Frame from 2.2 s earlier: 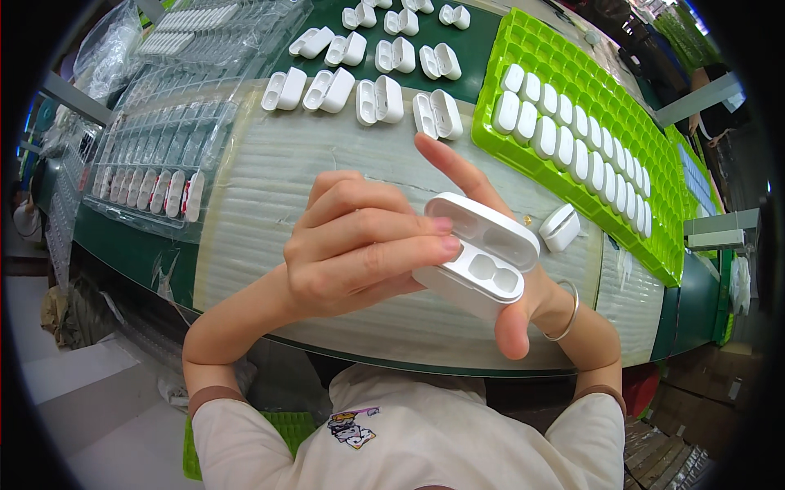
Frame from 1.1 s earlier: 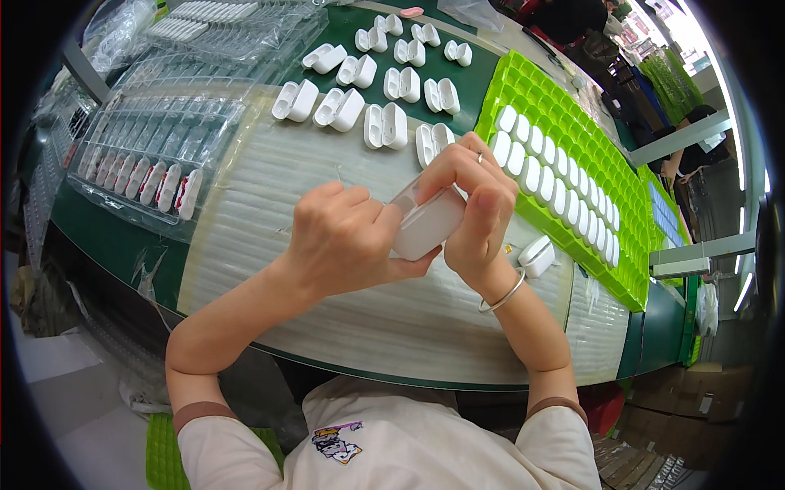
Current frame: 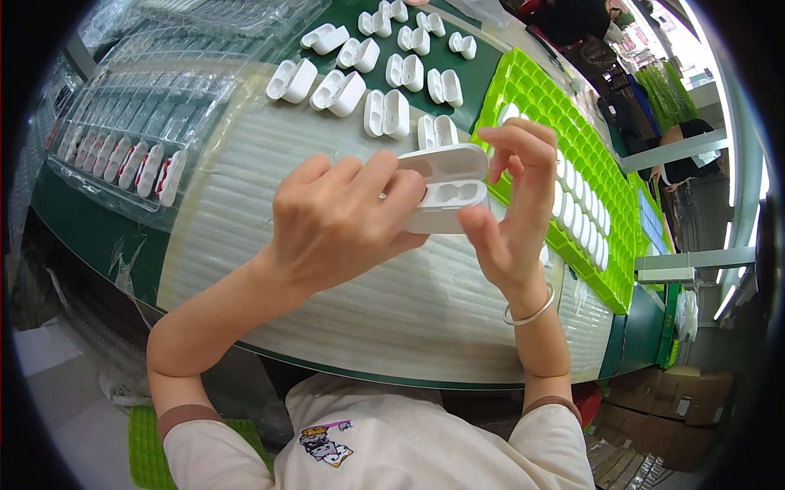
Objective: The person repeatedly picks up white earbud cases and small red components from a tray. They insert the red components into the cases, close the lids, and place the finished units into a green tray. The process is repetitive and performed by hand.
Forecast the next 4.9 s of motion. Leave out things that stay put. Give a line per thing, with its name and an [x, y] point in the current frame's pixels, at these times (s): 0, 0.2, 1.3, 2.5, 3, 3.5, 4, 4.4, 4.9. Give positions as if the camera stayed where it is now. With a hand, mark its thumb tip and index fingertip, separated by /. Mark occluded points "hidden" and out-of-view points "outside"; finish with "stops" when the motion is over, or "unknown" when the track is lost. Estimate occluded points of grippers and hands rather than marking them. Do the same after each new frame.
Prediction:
white earbud case: [439, 194] [469, 218] [464, 247] [444, 221] [518, 193] [622, 234] hidden hidden hidden
white earbud case: [444, 87] [444, 87] [444, 87] [444, 87] [444, 87] [444, 87] [444, 87] [441, 85] [472, 86]
small white plastic liner: hidden hidden hidden hidden hidden hidden [177, 20] [162, 48] [182, 45]
left hand: [425, 219]/[392, 193] [412, 214]/[401, 195] [434, 279]/[423, 282] [416, 181]/[424, 186] [384, 171]/[391, 145] [366, 162]/[372, 151] [373, 118]/[376, 114] [161, 40]/[152, 40] [155, 30]/[152, 37]
right hand: [449, 204]/[481, 141] [432, 259]/[487, 162] [448, 291]/[477, 225] [432, 251]/[455, 158] [498, 209]/[510, 176] [622, 234]/[620, 224] [568, 137]/[561, 116] [458, 105]/[457, 90] [481, 117]/[488, 106]

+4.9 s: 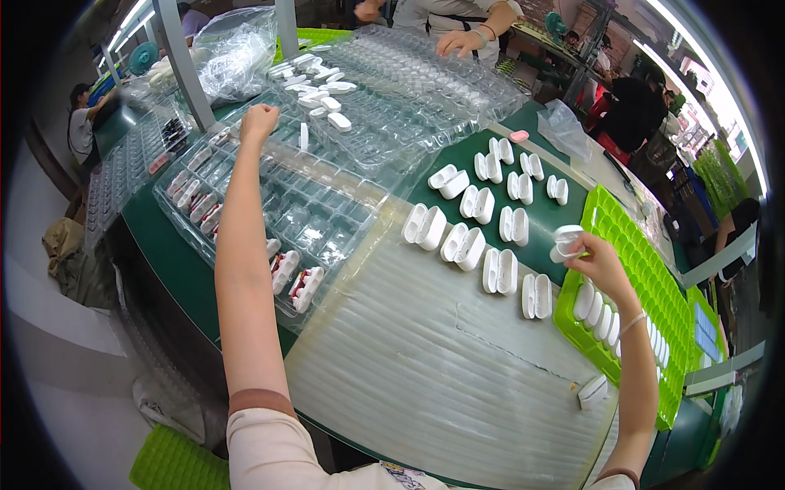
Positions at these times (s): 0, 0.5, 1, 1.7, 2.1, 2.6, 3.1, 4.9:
white earbud case: [568, 244] [561, 324] [480, 343] [484, 331] [497, 329] [577, 370] [560, 386] [578, 413]
white insert with red circuit: hidden hidden hidden hidden [405, 167] [557, 377] [534, 400] [563, 419]
small white plastic liner: [304, 136] [303, 134] [342, 134] stops
left hand: [279, 112]/[274, 117] [307, 136]/[295, 138] [290, 100]/[280, 100] [265, 106]/[263, 108] [404, 145]/[419, 158] [541, 382]/[555, 371] [518, 400]/[528, 398] [536, 426]/[557, 413]
right hand: [571, 267]/[577, 257] [546, 353]/[561, 345] [473, 367]/[482, 358] [477, 357]/[480, 328] [486, 353]/[494, 317] [538, 385]/[580, 348] [531, 406]/[567, 376] [582, 478]/[537, 343]

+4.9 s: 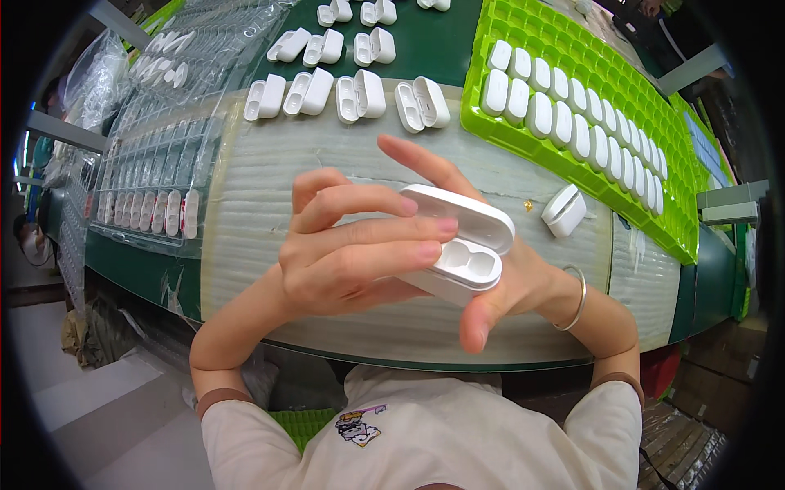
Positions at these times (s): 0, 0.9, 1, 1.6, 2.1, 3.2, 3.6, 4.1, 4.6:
white earbud case: [456, 245] [446, 314] [445, 309] [415, 192] [404, 201] [399, 168] [415, 200] [400, 215] [509, 187]
white insert with red circuit: [456, 260] [431, 333] [431, 328] [419, 182] hidden [411, 162] [426, 219] [411, 240] hidden
left hand: [430, 277]/[438, 249] [386, 323]/[372, 335] [390, 317]/[377, 328] [411, 225]/[386, 200] [421, 225]/[372, 212] [406, 196]/[366, 192] [380, 194]/[352, 203] [381, 214]/[339, 203] [408, 217]/[405, 176]
right hand: [498, 382]/[385, 153] [456, 421]/[371, 185] [455, 419]/[375, 183] [480, 183]/[461, 104] [452, 137]/[425, 171] [405, 173]/[425, 113] [424, 248]/[448, 150] [417, 270]/[451, 167] [516, 193]/[507, 164]

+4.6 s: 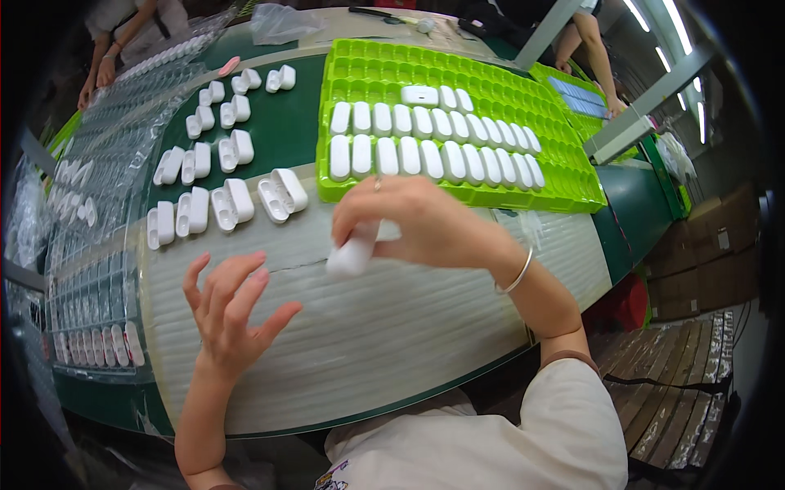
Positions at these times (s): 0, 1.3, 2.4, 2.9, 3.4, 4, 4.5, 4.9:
white earbud case: [353, 249] [438, 92] [363, 76] hidden hidden [355, 90] stops
white earbud case: [282, 195] [282, 195] [282, 195] [282, 195] [282, 195] [282, 195] [261, 236] [283, 277]
white insert with red circuit: hidden hidden hidden hidden hidden hidden [90, 219] [248, 227]
closed white earbud case: [420, 94] [415, 94] [342, 82] [336, 90] stops
left hand: [294, 300]/[268, 274] [407, 98]/[398, 81] [343, 87]/[320, 80] [214, 123]/[208, 113] [52, 285]/[52, 282] [53, 277]/[50, 282] [81, 229]/[89, 212] [244, 251]/[236, 223]
right hand: [373, 245]/[351, 227] [432, 96]/[448, 89] [356, 84]/[374, 70] [353, 86]/[367, 74] [328, 125]/[322, 91] [303, 173]/[289, 167] [288, 252]/[290, 235] [300, 292]/[281, 256]

